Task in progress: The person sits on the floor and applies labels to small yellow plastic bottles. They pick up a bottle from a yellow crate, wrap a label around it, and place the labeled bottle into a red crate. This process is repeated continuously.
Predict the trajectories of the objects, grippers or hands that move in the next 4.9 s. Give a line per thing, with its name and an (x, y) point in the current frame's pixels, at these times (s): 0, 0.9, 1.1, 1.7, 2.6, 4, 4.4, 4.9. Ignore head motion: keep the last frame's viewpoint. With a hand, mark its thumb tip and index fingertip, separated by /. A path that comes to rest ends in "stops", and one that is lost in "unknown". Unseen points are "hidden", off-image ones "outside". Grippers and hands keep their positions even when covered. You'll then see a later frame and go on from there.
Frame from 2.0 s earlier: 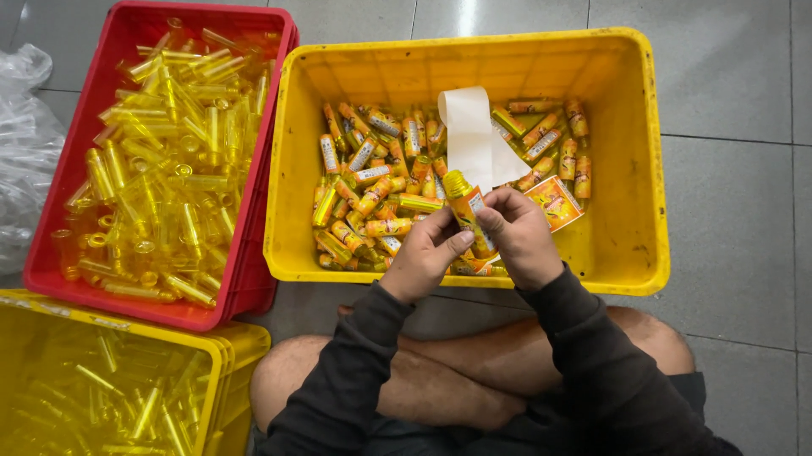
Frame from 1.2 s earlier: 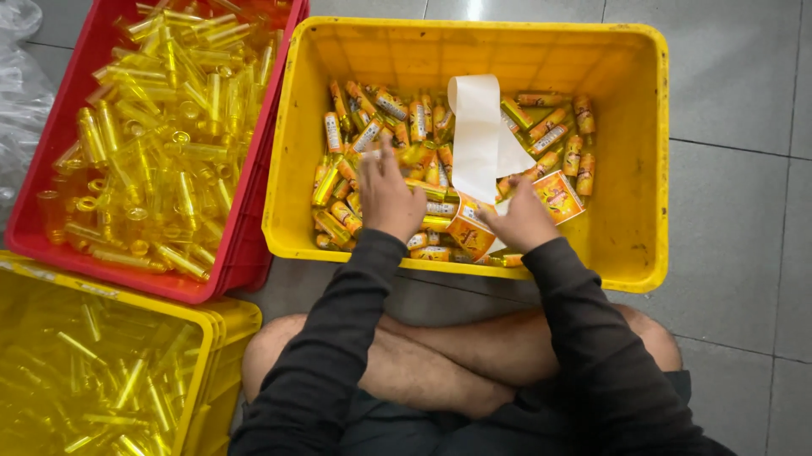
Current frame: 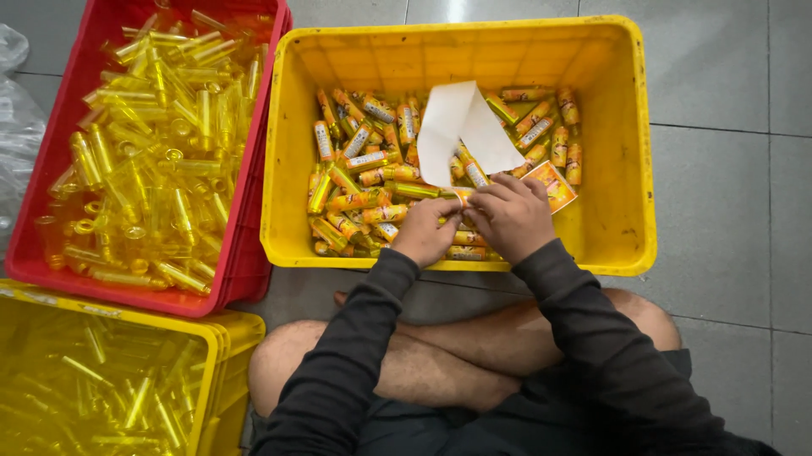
white backing strip with labels: (454, 146) (462, 171) (483, 127) stops
orange Passion label: (459, 203) (520, 112) (411, 206) (229, 215) (324, 177) (506, 204) (510, 193) (509, 194)
small yellow plastic bottle: hidden hidden hidden hidden (230, 180) (474, 189) (474, 183) (474, 176)
left hand: (457, 218)/(469, 209) (419, 192)/(415, 174) (387, 199)/(382, 182) (197, 235)/(173, 217) (221, 185)/(209, 162) (470, 190)/(469, 169) (474, 182)/(472, 161) (468, 185)/(471, 158)
right hand: (468, 207)/(473, 200) (539, 144)/(544, 151) (422, 224)/(434, 211) (240, 217)/(255, 231) (339, 186)/(346, 200) (525, 202)/(517, 205) (521, 199)/(516, 196) (513, 203)/(517, 196)

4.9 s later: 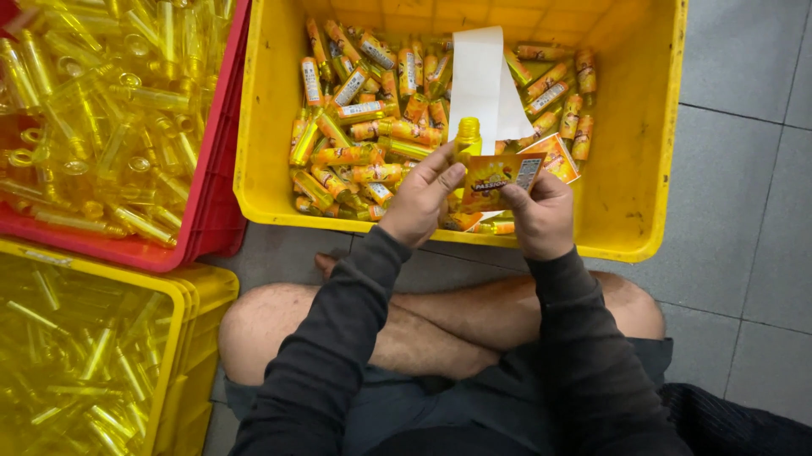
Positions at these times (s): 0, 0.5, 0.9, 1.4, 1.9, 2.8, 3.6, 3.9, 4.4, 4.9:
orange Passion label: (501, 181) (513, 181) (515, 176) (523, 163) (520, 165) (524, 168) (528, 165) (522, 167) stops
small yellow plastic bottle: (467, 160) (476, 156) (478, 153) (485, 141) (492, 141) (502, 148) (509, 151) (498, 149) (491, 153) (498, 150)
left hand: (459, 169)/(465, 138) (464, 166)/(471, 133) (461, 164)/(472, 132) (466, 149)/(479, 117) (474, 148)/(487, 114) (482, 152)/(501, 115) (517, 204)/(529, 163) (489, 153)/(521, 156) (482, 151)/(519, 146) (509, 184)/(526, 152)
right hand: (505, 191)/(510, 184) (520, 185)/(520, 178) (523, 180)/(523, 174) (532, 167)/(532, 162) (531, 166)/(528, 159) (548, 163)/(537, 164) (549, 158)/(538, 170) (542, 161)/(534, 176) (540, 162)/(533, 181) (547, 158)/(540, 178)

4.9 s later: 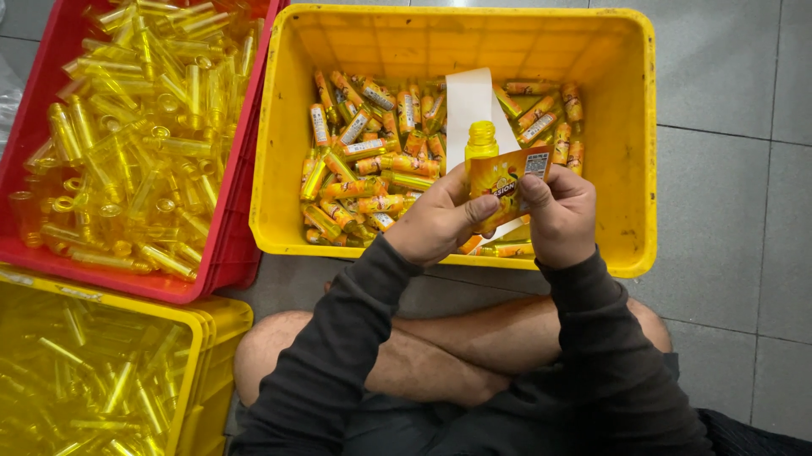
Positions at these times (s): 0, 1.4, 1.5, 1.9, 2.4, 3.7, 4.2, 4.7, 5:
white backing strip with labels: (476, 111) (476, 111) (476, 111) (476, 111) (476, 111) (476, 147) (473, 142) (471, 152) (474, 157)
orange Passion label: (505, 186) (493, 185) (488, 184) (478, 197) (435, 207) hidden hidden hidden hidden
small yellow plastic bottle: (482, 171) (479, 181) (475, 181) (465, 192) (429, 204) hidden hidden hidden hidden
orange Passion label: hidden hidden hidden hidden hidden (479, 184) (489, 187) (485, 223) (506, 208)
left hand: (493, 200)/(507, 172) (488, 217)/(486, 174) (489, 221)/(483, 179) (474, 207)/(472, 172) (421, 182)/(424, 193) (472, 200)/(466, 189) (473, 225)/(470, 182) (470, 237)/(484, 176) (465, 238)/(478, 172)
right hand: (527, 177)/(523, 196) (498, 188)/(504, 193) (494, 191)/(503, 192) (472, 213)/(490, 181) (455, 195)/(454, 192) (500, 196)/(534, 133) (477, 214)/(479, 198) (492, 229)/(492, 225) (511, 204)/(507, 202)

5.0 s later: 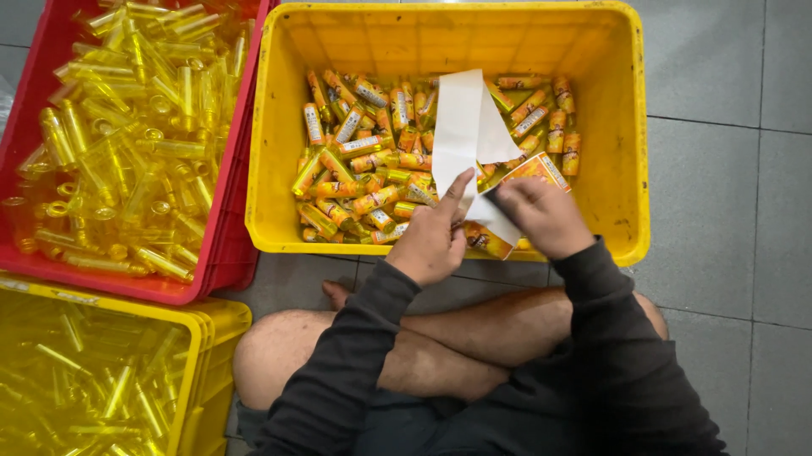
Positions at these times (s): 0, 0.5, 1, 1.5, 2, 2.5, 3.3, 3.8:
white backing strip with labels: (464, 152) (473, 137) stops
orange Passion label: (497, 203) (444, 217) (286, 229) (141, 208) (204, 162) (346, 156) (513, 203) (511, 208)
small yellow plastic bottle: hidden hidden hidden hidden hidden (301, 141) (467, 188) (467, 193)
left hand: (457, 233)/(468, 167) (366, 182)/(391, 172) (255, 245)/(216, 225) (113, 230)/(91, 219) (140, 178)/(133, 169) (313, 184)/(288, 147) (461, 200)/(457, 171) (462, 206)/(451, 167)
right hand: (502, 199)/(498, 196) (449, 227)/(480, 178) (329, 239)/(325, 198) (160, 194)/(165, 203) (226, 169)/(226, 169) (355, 164)/(366, 148) (530, 204)/(526, 186) (530, 200)/(521, 189)

